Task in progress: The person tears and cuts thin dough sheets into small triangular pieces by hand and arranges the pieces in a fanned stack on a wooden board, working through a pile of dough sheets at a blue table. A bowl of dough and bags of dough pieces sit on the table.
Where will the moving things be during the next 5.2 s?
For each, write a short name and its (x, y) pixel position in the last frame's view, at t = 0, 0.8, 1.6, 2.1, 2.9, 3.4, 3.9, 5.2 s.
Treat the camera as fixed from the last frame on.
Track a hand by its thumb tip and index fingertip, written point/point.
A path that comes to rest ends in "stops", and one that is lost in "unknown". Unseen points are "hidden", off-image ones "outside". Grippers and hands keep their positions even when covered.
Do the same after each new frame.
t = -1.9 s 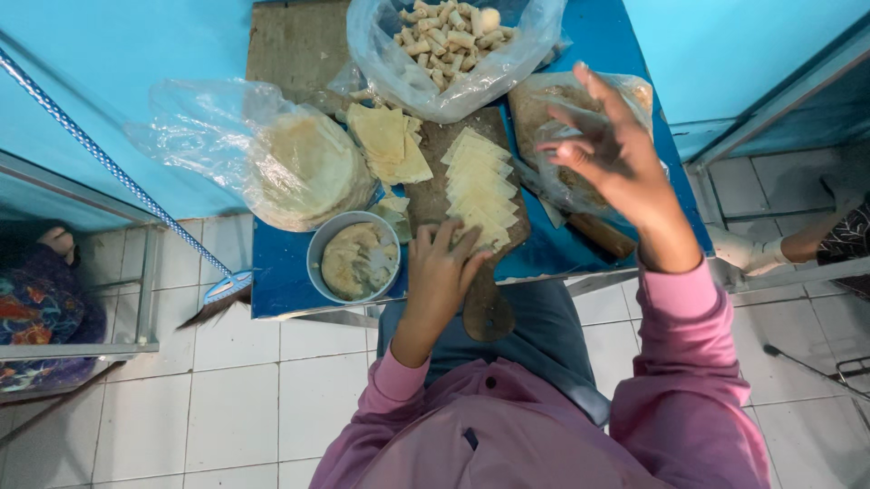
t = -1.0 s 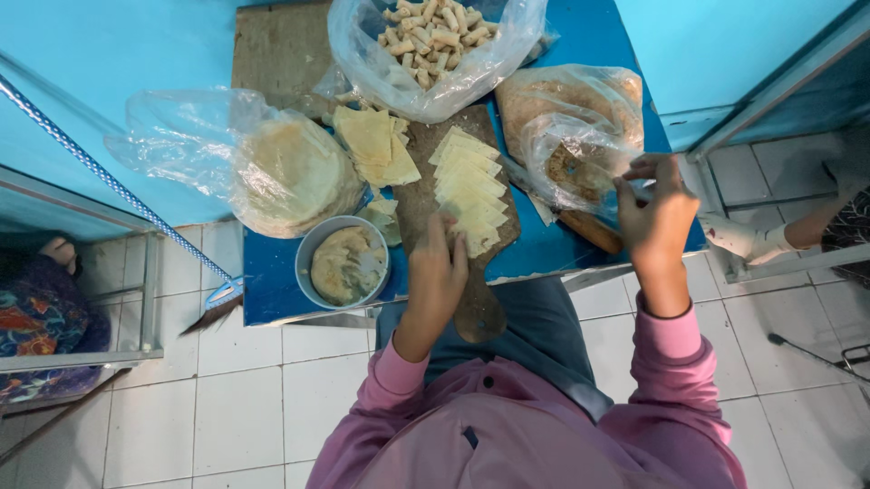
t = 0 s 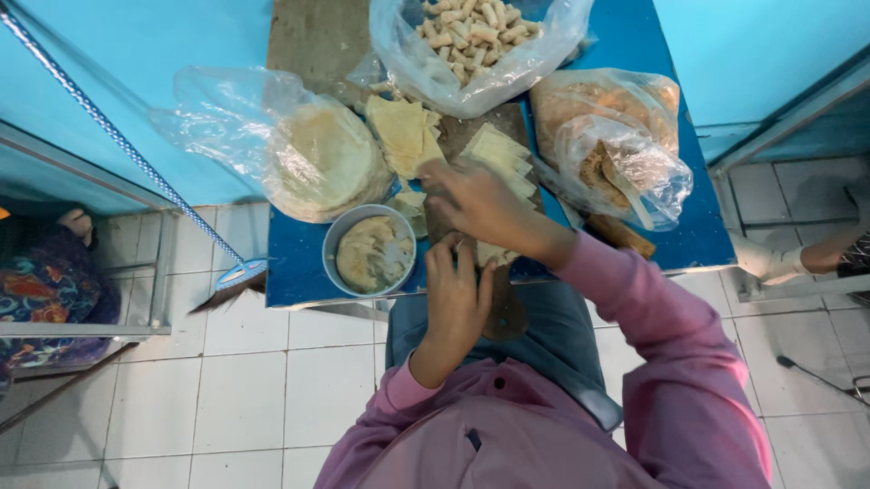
small dough sheet scrap: hidden (485, 248) (472, 268) (446, 276) (431, 281) (484, 244) hidden hidden
left hand: (492, 263)/(471, 233) (472, 253)/(468, 241) (471, 274)/(463, 260) (439, 276)/(425, 271) (430, 274)/(404, 252) (480, 253)/(469, 226) (476, 249)/(472, 242) (472, 251)/(471, 233)
right hand: (438, 203)/(426, 174) (499, 239)/(495, 214) (483, 279)/(472, 235) (452, 263)/(416, 223) (443, 272)/(427, 233) (499, 240)/(502, 198) (499, 241)/(509, 194) (505, 230)/(497, 208)

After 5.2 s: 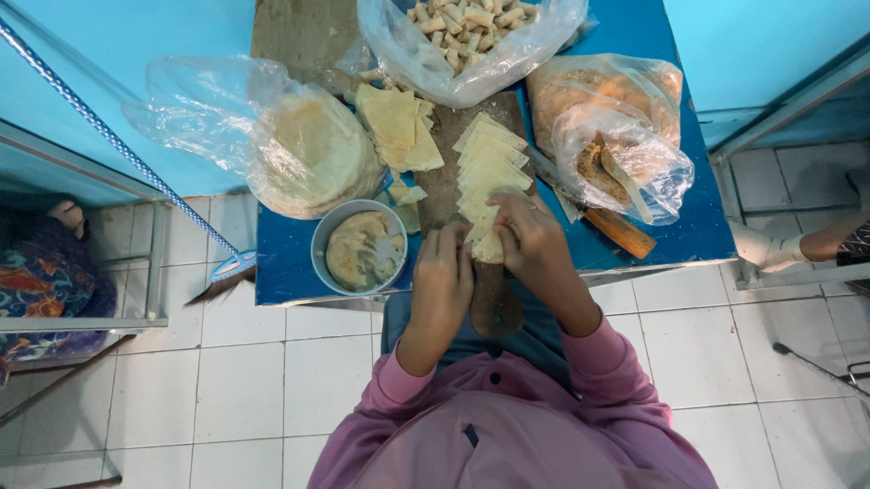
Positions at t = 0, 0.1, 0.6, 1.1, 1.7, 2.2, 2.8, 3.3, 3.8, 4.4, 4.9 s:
pale plastic spoon: (623, 179) (623, 179) (622, 180) (628, 172) (632, 161) (629, 168) (645, 185) (522, 238) (519, 236) (662, 186) (630, 185)
triangular dough wrapper: (485, 244) (484, 245) (499, 241) (502, 240) (503, 244) stops
left hand: (465, 247)/(465, 229) (465, 247)/(464, 229) (487, 252)/(478, 230) (485, 254)/(494, 238) (479, 250)/(471, 241) (485, 258)/(477, 250) (475, 246)/(464, 239) (476, 247)/(466, 240) (475, 246)/(465, 239) (480, 246)/(468, 241) (484, 253)/(484, 240)
right hand: (500, 226)/(491, 203) (497, 223)/(490, 203) (632, 206)/(647, 199) (645, 189)/(663, 182) (662, 167)/(678, 151) (666, 171)/(689, 164) (697, 194)/(722, 187) (570, 230)/(584, 223) (569, 229)/(582, 224) (703, 191)/(719, 184) (513, 252)/(537, 228)

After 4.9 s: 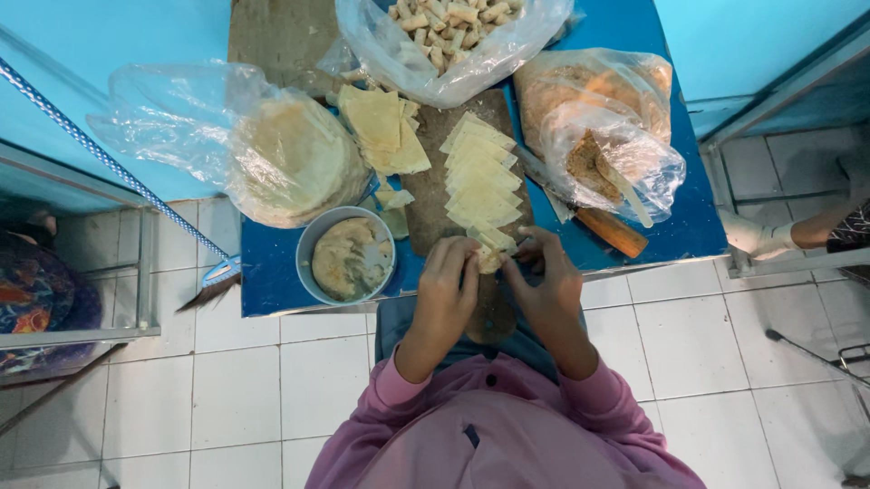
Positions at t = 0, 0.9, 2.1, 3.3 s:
triangular dough wrapper: (491, 251) (483, 248) (485, 244) (476, 231)
left hand: (474, 258)/(474, 245) (476, 261)/(479, 247) (477, 252)/(476, 243) (470, 237)/(473, 232)
right hand: (504, 255)/(527, 230) (490, 266)/(495, 246) (494, 247)/(492, 227) (489, 246)/(479, 203)

